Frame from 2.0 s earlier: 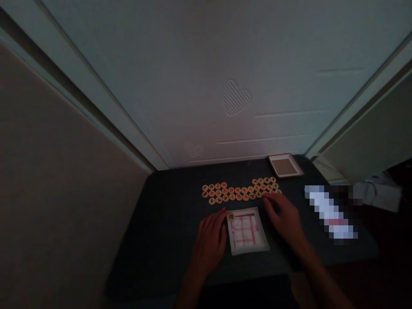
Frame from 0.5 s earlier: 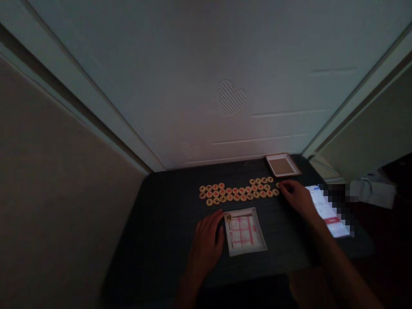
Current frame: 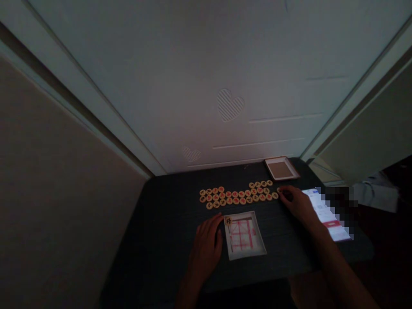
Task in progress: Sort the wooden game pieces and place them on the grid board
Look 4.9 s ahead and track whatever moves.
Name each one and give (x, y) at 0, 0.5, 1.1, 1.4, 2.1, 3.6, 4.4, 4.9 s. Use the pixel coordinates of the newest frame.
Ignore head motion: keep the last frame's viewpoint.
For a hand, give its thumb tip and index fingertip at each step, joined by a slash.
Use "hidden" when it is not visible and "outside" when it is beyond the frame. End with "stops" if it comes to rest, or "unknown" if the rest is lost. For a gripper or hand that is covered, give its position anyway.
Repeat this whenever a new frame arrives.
round wooden chess piece: (279, 191) (247, 229) (240, 237) (242, 239) (239, 233) (230, 231) stops
left hand: (218, 231)/(224, 218) (219, 232)/(223, 225) (241, 240)/(242, 237) (239, 237)/(242, 232) (226, 239)/(229, 233) (225, 239)/(229, 231) stops
right hand: (280, 194)/(280, 190) (252, 236)/(251, 228) (247, 250)/(244, 238) (247, 248)/(244, 237) (244, 242)/(241, 235) (233, 237)/(232, 235) stops

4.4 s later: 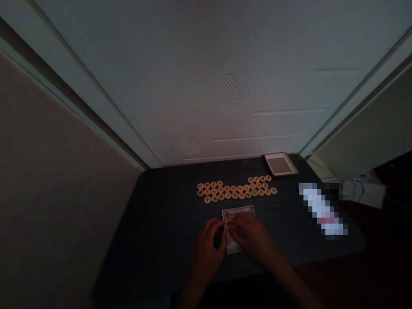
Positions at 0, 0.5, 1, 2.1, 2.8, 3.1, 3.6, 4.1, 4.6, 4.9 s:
left hand: (223, 232)/(226, 224) (223, 232)/(226, 223) (223, 232)/(226, 223) (222, 232)/(226, 223) (222, 231)/(225, 223) (223, 231)/(225, 224) (204, 209)/(204, 201) (199, 203)/(201, 196) (201, 204)/(200, 197) (203, 202)/(202, 198)
right hand: (232, 230)/(230, 228) (232, 230)/(230, 228) (233, 230)/(230, 229) (233, 230)/(230, 229) (262, 218)/(260, 212) (260, 219)/(258, 212) (262, 218)/(259, 214) stops

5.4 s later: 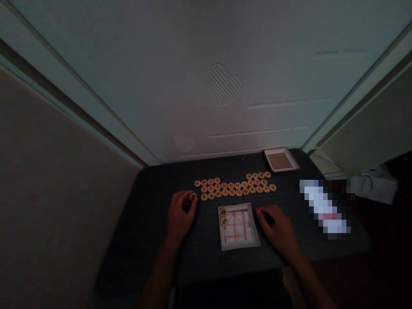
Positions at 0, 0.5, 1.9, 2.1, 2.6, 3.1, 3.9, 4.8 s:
round wooden chess piece: (192, 197) (197, 201) (223, 222) (223, 221) (222, 221) (223, 222) (225, 221) (232, 230)
left hand: (196, 199)/(193, 193) (202, 203)/(198, 197) (223, 223)/(224, 222) (223, 223)/(224, 220) (222, 225)/(222, 218) (222, 225)/(224, 219) (224, 227)/(224, 218) (233, 237)/(233, 229)

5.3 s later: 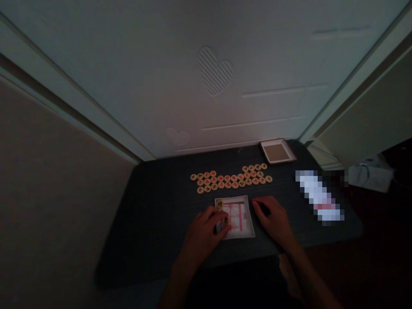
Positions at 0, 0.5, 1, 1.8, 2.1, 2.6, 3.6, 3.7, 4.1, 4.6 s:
left hand: (227, 227)/(228, 218) (227, 226)/(229, 221) (225, 225)/(227, 220) (223, 224)/(225, 216) (224, 222)/(221, 210) stops

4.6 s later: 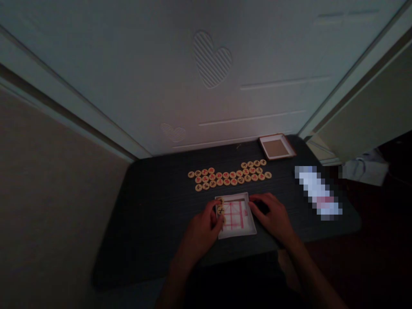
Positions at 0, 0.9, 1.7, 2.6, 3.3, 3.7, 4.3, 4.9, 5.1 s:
round wooden chess piece: (259, 170) (259, 170) (259, 170) (263, 169) (275, 172) (277, 178) (243, 217) (230, 226) (230, 225)
left hand: (221, 217)/(220, 204) (215, 214)/(215, 218) (216, 214)/(215, 220) (215, 214)/(215, 219) (214, 213)/(214, 218) (214, 213)/(214, 218) (212, 215)/(214, 221) (231, 230)/(233, 233) (230, 230)/(236, 229)
right hand: (252, 206)/(250, 201) (252, 206)/(249, 200) (267, 188)/(265, 183) (264, 169)/(266, 169) (275, 171)/(275, 171) (276, 181)/(277, 178) (247, 222)/(243, 213) (237, 238)/(230, 231) (237, 237)/(231, 227)

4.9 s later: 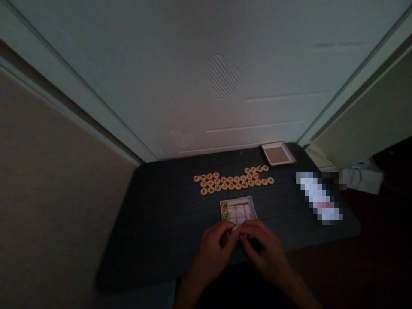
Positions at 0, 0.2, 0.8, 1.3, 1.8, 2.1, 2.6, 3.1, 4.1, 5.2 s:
round wooden chess piece: (237, 228) (237, 227) (258, 208) (258, 204) (260, 202) hidden hidden hidden (235, 221) (227, 233)
left hand: (238, 232)/(240, 235) (237, 231)/(242, 231) (229, 236)/(230, 223) (228, 243)/(227, 236) (225, 239)/(228, 240) (223, 238)/(227, 239) (223, 238)/(226, 241) (221, 235)/(221, 228) (224, 241)/(223, 222) (224, 239)/(225, 224)
right hand: (244, 240)/(237, 233) (244, 239)/(238, 228) (260, 214)/(255, 205) (260, 207)/(259, 200) (259, 208)/(257, 203) (259, 209)/(258, 205) (260, 208)/(259, 204) (261, 208)/(258, 201) (240, 227)/(236, 221) (231, 231)/(228, 231)

